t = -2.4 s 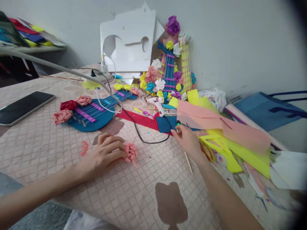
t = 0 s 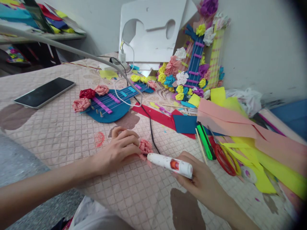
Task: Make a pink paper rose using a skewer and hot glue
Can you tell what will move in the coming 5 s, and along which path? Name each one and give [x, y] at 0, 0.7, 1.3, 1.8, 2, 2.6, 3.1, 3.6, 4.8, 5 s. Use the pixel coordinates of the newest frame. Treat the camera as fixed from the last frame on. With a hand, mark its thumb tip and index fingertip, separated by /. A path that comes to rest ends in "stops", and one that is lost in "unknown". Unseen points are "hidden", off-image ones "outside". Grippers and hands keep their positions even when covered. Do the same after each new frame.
white hot glue gun: [172, 165] [180, 160] [194, 137] [180, 100] stops
left hand: [139, 154]/[143, 155] [145, 156]/[141, 151] [147, 153]/[140, 146] [147, 154]/[140, 147] [146, 154]/[140, 147] [147, 155]/[140, 147] [147, 155]/[140, 148] [146, 154]/[140, 147] [140, 149]/[140, 145] [138, 149]/[140, 145]
right hand: [177, 171]/[179, 175] [179, 168]/[184, 172] [188, 148]/[186, 148] [177, 106]/[176, 108] [174, 106]/[177, 107] [178, 110]/[179, 106] [178, 108]/[183, 102] [179, 120]/[187, 105] [150, 154]/[148, 135] [150, 154]/[148, 135]

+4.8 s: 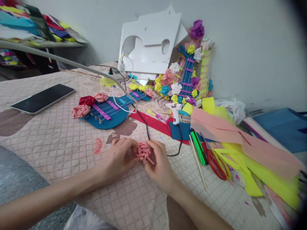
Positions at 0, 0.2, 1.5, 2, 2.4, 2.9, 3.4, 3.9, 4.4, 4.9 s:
pink paper rose: [143, 151] [144, 151] [148, 150] [165, 155] [167, 157] [165, 158] [163, 161] stops
left hand: [137, 156]/[138, 151] [136, 156]/[138, 151] [142, 155]/[149, 137] [162, 161]/[171, 142] [162, 161]/[174, 143] [160, 162]/[172, 144] [159, 166]/[172, 148] [159, 170]/[172, 146] [158, 167]/[172, 147] [162, 169]/[174, 147]
right hand: [147, 161]/[146, 141] [147, 160]/[146, 141] [151, 159]/[151, 140] [167, 166]/[172, 147] [167, 165]/[172, 146] [166, 168]/[171, 147] [165, 172]/[168, 149] [165, 172]/[167, 149] [165, 171]/[166, 149] [174, 164]/[174, 150]

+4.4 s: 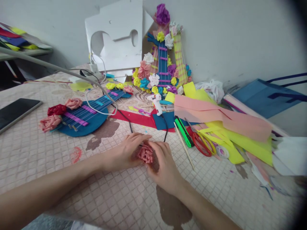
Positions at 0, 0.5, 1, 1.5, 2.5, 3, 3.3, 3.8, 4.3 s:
wooden skewer: [184, 146] [184, 146] [182, 142] [180, 135] [173, 133] [176, 130] [183, 126] [180, 124] [173, 128]
left hand: [144, 161]/[153, 138] [146, 162]/[154, 138] [141, 155]/[150, 132] [141, 161]/[153, 139] [140, 162]/[152, 140] [139, 163]/[153, 140] stops
right hand: [151, 163]/[147, 142] [157, 155]/[154, 141] [181, 138]/[181, 139] [184, 139]/[181, 134] [177, 140]/[174, 136] [179, 137]/[176, 130] [184, 132]/[180, 132] [180, 133]/[176, 130] [180, 140]/[173, 132]

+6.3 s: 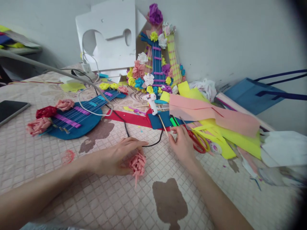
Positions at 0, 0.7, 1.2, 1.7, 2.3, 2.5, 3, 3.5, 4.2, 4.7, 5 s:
pink paper rose: [137, 164] [137, 160] [138, 158] stops
wooden skewer: [166, 130] [167, 128] [151, 153] [145, 166] [140, 172] [139, 177] [149, 143] [158, 138] [146, 162] [144, 168] [143, 168]
left hand: [134, 170]/[149, 145] [135, 166]/[150, 142] [136, 162]/[148, 139] [136, 161]/[145, 134] [136, 159]/[145, 133] [135, 160]/[145, 133] [132, 158]/[142, 129] [135, 160]/[146, 134] [134, 163]/[146, 137] [125, 164]/[130, 145] [130, 176]/[133, 168]
right hand: [171, 135]/[171, 131] [173, 135]/[169, 132] [157, 158]/[149, 155] [144, 172]/[144, 170] [148, 171]/[142, 173] [146, 175]/[142, 176] [150, 145]/[150, 147] [162, 143]/[159, 142] [151, 165]/[149, 165] [148, 170]/[144, 171] [149, 170]/[145, 171]

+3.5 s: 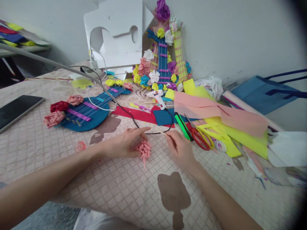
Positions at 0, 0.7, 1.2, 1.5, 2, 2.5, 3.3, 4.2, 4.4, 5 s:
wooden skewer: [164, 134] [152, 155] [150, 161] stops
left hand: [141, 153]/[153, 129] [141, 156]/[152, 132] [132, 156]/[137, 138] [136, 167]/[140, 160] [140, 165]/[146, 161] [140, 164]/[145, 161] [140, 163]/[145, 161] [137, 162]/[143, 162] stops
right hand: [168, 138]/[164, 137] [157, 158]/[154, 158] [153, 163]/[150, 163] [154, 163]/[151, 163] [152, 164]/[149, 164] stops

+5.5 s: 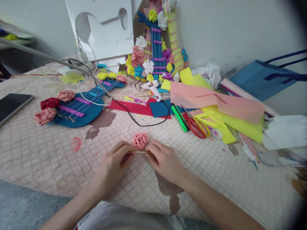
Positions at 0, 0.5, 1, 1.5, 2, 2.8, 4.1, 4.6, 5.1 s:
left hand: [131, 154]/[138, 152] [132, 154]/[138, 151] [135, 153]/[140, 152] [133, 155]/[140, 153] [136, 157]/[143, 157] [133, 155]/[138, 154] [131, 158]/[134, 156] [134, 156]/[137, 156] [135, 156]/[137, 158]
right hand: [148, 154]/[145, 154] [147, 153]/[145, 154] [147, 153]/[145, 153] [146, 154]/[145, 156] [146, 154]/[144, 155] [146, 153]/[143, 154] [145, 154]/[142, 155] [143, 157]/[141, 158] [141, 158]/[142, 158]

